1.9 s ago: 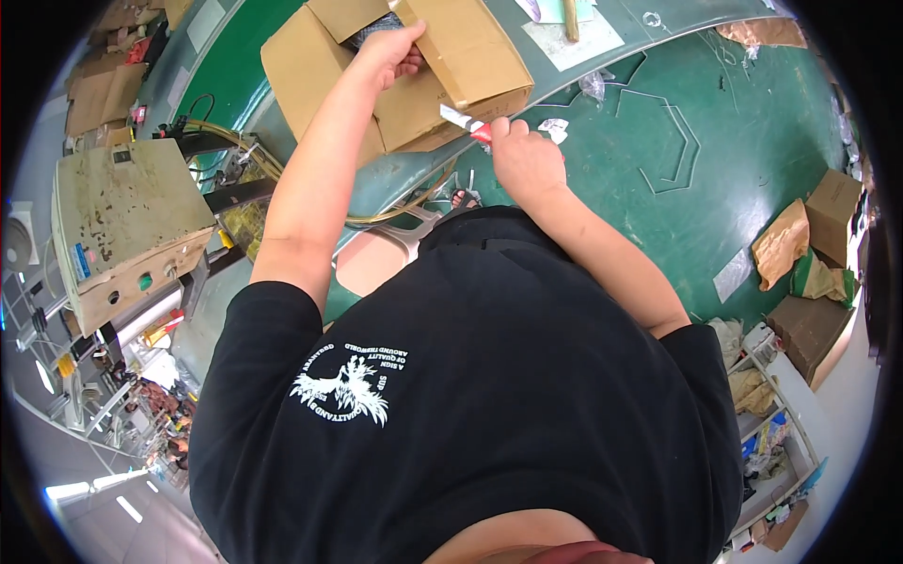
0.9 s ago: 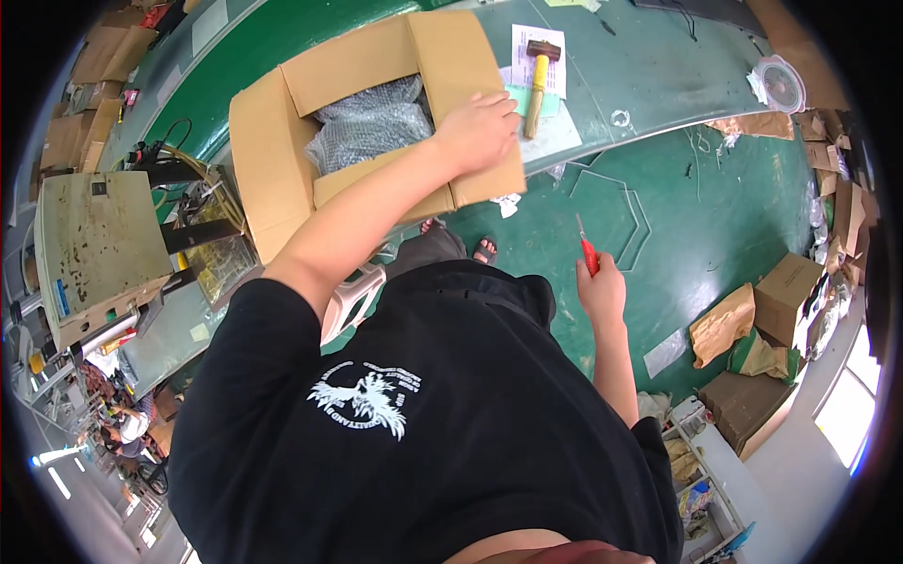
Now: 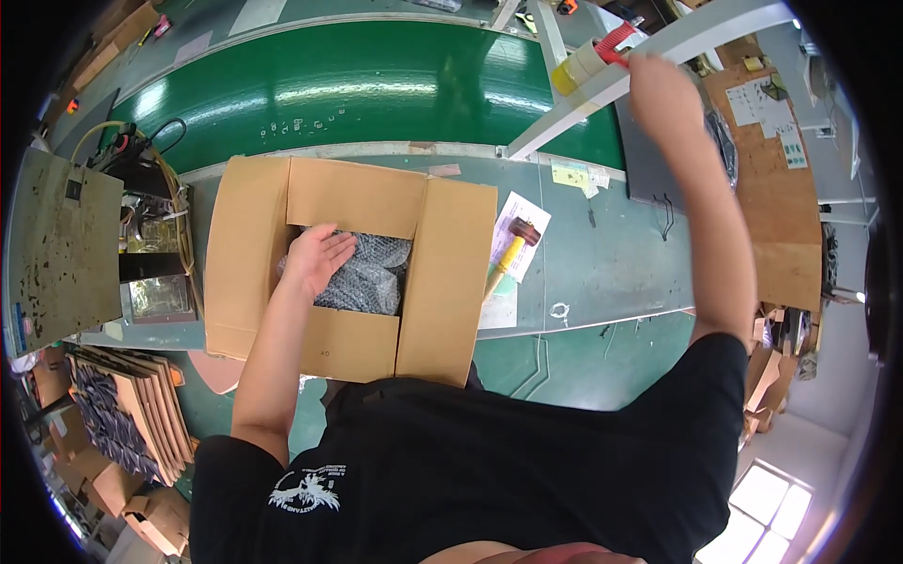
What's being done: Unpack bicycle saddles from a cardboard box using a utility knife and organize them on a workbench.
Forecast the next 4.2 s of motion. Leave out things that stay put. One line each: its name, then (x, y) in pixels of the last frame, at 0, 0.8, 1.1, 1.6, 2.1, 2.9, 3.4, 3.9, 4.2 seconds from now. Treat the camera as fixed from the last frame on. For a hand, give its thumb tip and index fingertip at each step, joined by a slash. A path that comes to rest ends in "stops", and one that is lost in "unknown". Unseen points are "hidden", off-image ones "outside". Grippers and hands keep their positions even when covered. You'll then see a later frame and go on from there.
cardboard box: (353, 268) (346, 260) (351, 263) (320, 290) (332, 309) (340, 282) (347, 264) (382, 247) (392, 253)
left hand: (330, 223)/(335, 229) (367, 96)/(360, 104) (357, 188)/(354, 186) (330, 334)/(309, 326) (314, 415)/(318, 367) (307, 361)/(305, 354) (326, 362)/(322, 357) (407, 350)/(386, 341) (330, 273)/(291, 279)
right hand: (638, 83)/(639, 80) (599, 46)/(590, 31) (511, 117)/(504, 103) (344, 365)/(363, 349) (343, 418)/(350, 368) (362, 374)/(368, 358) (379, 366)/(386, 356) (453, 344)/(456, 328) (447, 352)/(456, 331)

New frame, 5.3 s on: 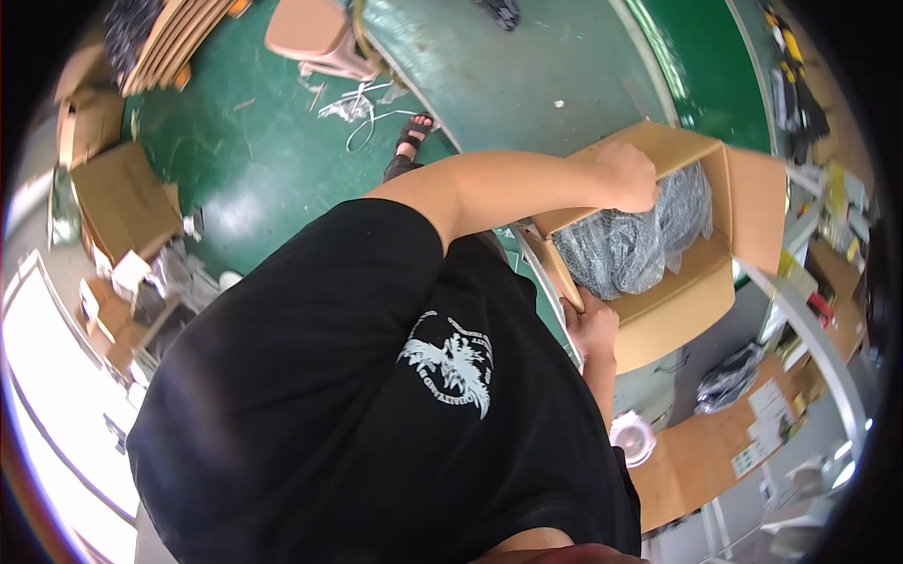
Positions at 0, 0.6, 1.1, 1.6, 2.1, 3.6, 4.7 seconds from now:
cardboard box: (649, 237) (607, 257) stops
white woven sack: hidden (419, 161) (505, 133) (542, 142) (471, 160) (445, 246) (489, 311)
left hand: (645, 192)/(625, 184) (343, 197)/(339, 193) (362, 251)/(357, 248) (372, 251)/(370, 250) (369, 254)/(368, 254) (424, 237)/(411, 210) (473, 253)/(478, 237)
right hand: (563, 303)/(574, 297) (451, 316)/(451, 298) (499, 174)/(513, 176) (522, 177)/(540, 182) (433, 194)/(440, 192) (393, 286)/(396, 279) (515, 307)/(515, 303)

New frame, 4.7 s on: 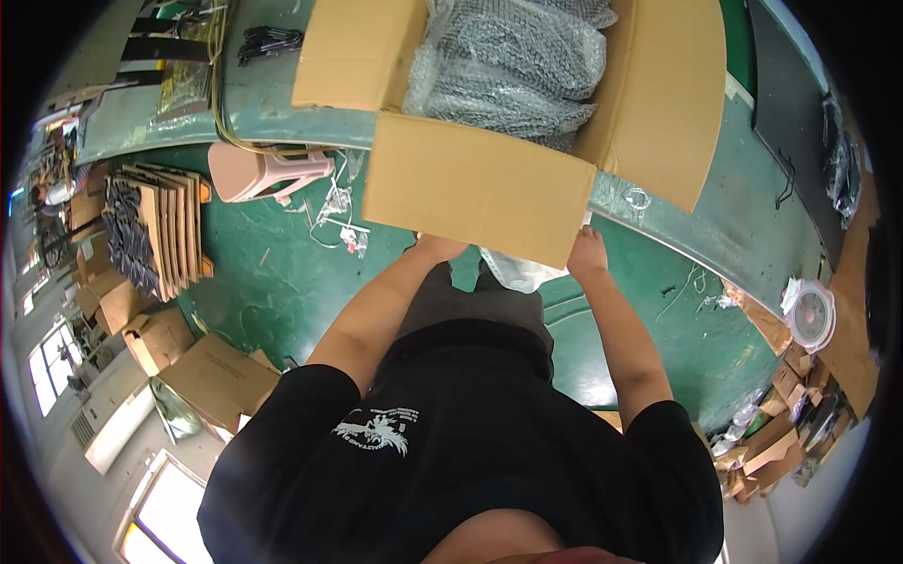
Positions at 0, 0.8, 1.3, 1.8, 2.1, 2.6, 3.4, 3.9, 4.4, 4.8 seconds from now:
white woven sack: (522, 268) (512, 240) (523, 255) stops
bubble wrap bag: (511, 56) (511, 56) (511, 56) (548, 49) (548, 57) (543, 63) (528, 51) (538, 50) outside (323, 140)
bundle of black plastic pieces: hidden hidden hidden hidden hidden hidden hidden hidden outside (309, 117)
left hand: (471, 225)/(470, 209) (320, 239)/(315, 224) (377, 53)/(384, 24) (485, 63)/(523, 6) (500, 77)/(517, 21) (501, 69)/(538, 19) (488, 56)/(503, 14) (520, 54)/(524, 28) outside (286, 56)/(317, 63)
right hand: (569, 249)/(570, 246) (522, 299)/(535, 288) (575, 322)/(584, 310) (528, 328)/(541, 320) (474, 322)/(489, 315) (490, 322)/(506, 314) (503, 352)/(515, 344) (518, 351)/(537, 346) (578, 195)/(586, 166) (391, 36)/(343, 37)

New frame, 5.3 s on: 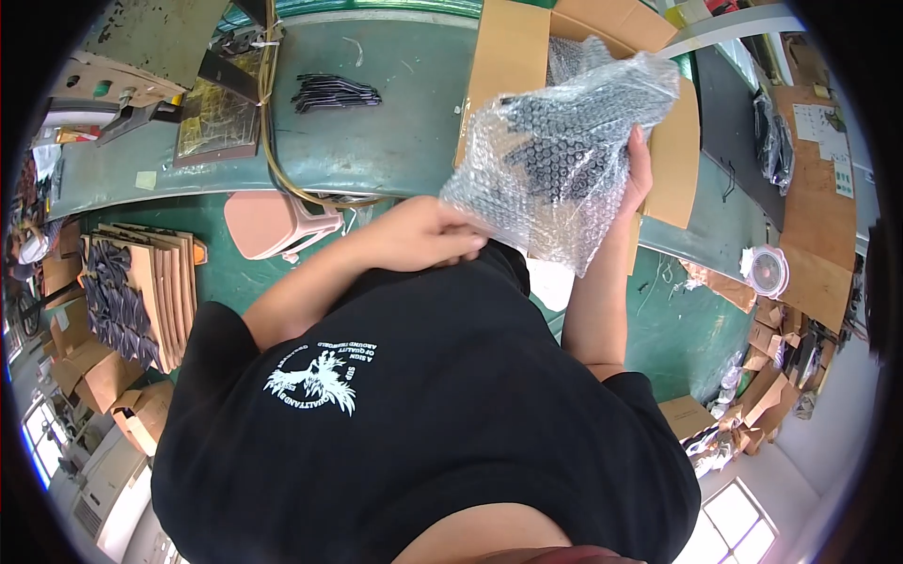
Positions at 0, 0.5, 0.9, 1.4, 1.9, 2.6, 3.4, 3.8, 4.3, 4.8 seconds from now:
bubble wrap bag: (562, 158) (581, 168) (584, 182) (574, 196) (545, 171) (427, 137) (646, 254) (657, 323) (588, 324) (593, 329)
bundle of black plastic pieces: (571, 141) (584, 176) (591, 196) (579, 207) (537, 176) (352, 126) (326, 124) (329, 112) (333, 105) (348, 117)
left hand: (475, 238)/(485, 231) (507, 160)/(517, 103) (507, 141)/(502, 96) (496, 137)/(493, 130) (483, 229)/(504, 182) (350, 156)/(389, 81) (300, 141)/(334, 117) (299, 119)/(314, 102) (319, 138)/(310, 110) (331, 160)/(332, 139)
right hand: (637, 132)/(609, 105) (649, 186)/(632, 142) (658, 220)/(640, 168) (631, 228)/(610, 180) (543, 176)/(547, 145) (487, 84)/(466, 81) (710, 250)/(698, 228) (703, 338)/(700, 318) (595, 320)/(587, 310) (614, 352)/(618, 353)

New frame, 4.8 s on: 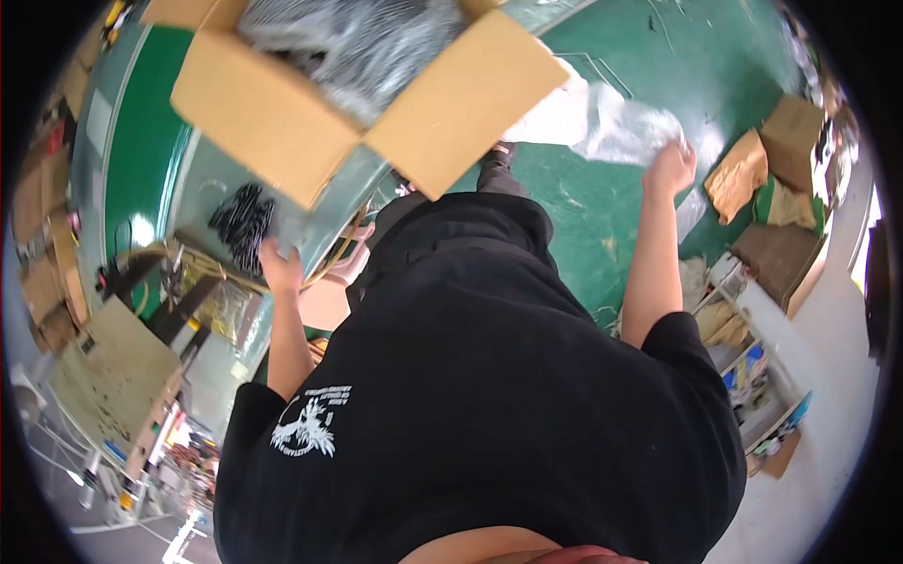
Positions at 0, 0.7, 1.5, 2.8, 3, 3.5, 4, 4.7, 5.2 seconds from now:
white woven sack: (553, 113) (553, 113) (558, 108) (608, 94) (555, 97) (551, 86) (575, 80) (524, 132) (524, 132)
bubble wrap bag: (628, 130) (486, 110) hidden hidden hidden hidden hidden hidden hidden
bubble wrap bag: (289, 21) (289, 21) (289, 21) (289, 21) (289, 21) (289, 21) (289, 21) (289, 21) outside
left hand: (290, 251)/(274, 240) (386, 326)/(376, 318) (385, 287)/(372, 278) (382, 277)/(372, 266) (392, 287)/(380, 279) (423, 298)/(412, 291) (369, 290)/(360, 281) (203, 98)/(197, 76) (297, 23)/outside
right hand: (667, 139)/(674, 135) (467, 124)/(466, 124) (516, 125)/(508, 109) (582, 162)/(583, 161) (567, 161)/(562, 160) (501, 98)/(507, 94) (493, 110)/(495, 104) (446, 99)/(452, 93) (483, 109)/(488, 107)

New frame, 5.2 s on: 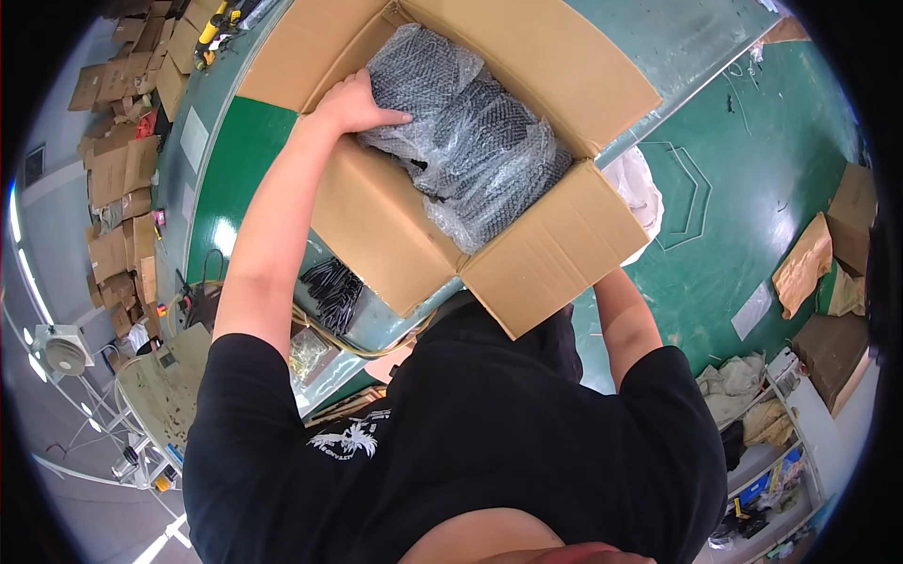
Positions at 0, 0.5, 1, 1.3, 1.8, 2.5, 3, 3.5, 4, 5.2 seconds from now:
bubble wrap bag: (416, 85) (423, 88) (420, 94) (440, 146) (359, 234) (307, 275) (301, 282) (373, 259) (343, 254) (500, 306)
bundle of black plastic pieces: hidden hidden hidden (435, 159) (354, 266) (311, 306) (305, 302) (370, 275) (393, 274) (302, 256)
left hand: (398, 120)/(361, 75) (423, 135)/(394, 91) (425, 116)/(418, 97) (433, 148)/(449, 120) (291, 248)/(294, 256) (283, 359)/(278, 350) (332, 332)/(310, 299) (385, 303)/(368, 266) (404, 294)/(386, 259) (293, 263)/(309, 245)
right hand: (568, 216)/(573, 212) (693, 174)/(694, 170) (494, 126)/(490, 116) (466, 98)/(450, 119) (360, 204)/(340, 189) (284, 281)/(288, 272) (298, 315)/(292, 287) (373, 308)/(368, 267) (304, 233)/(324, 229) (444, 278)/(464, 250)

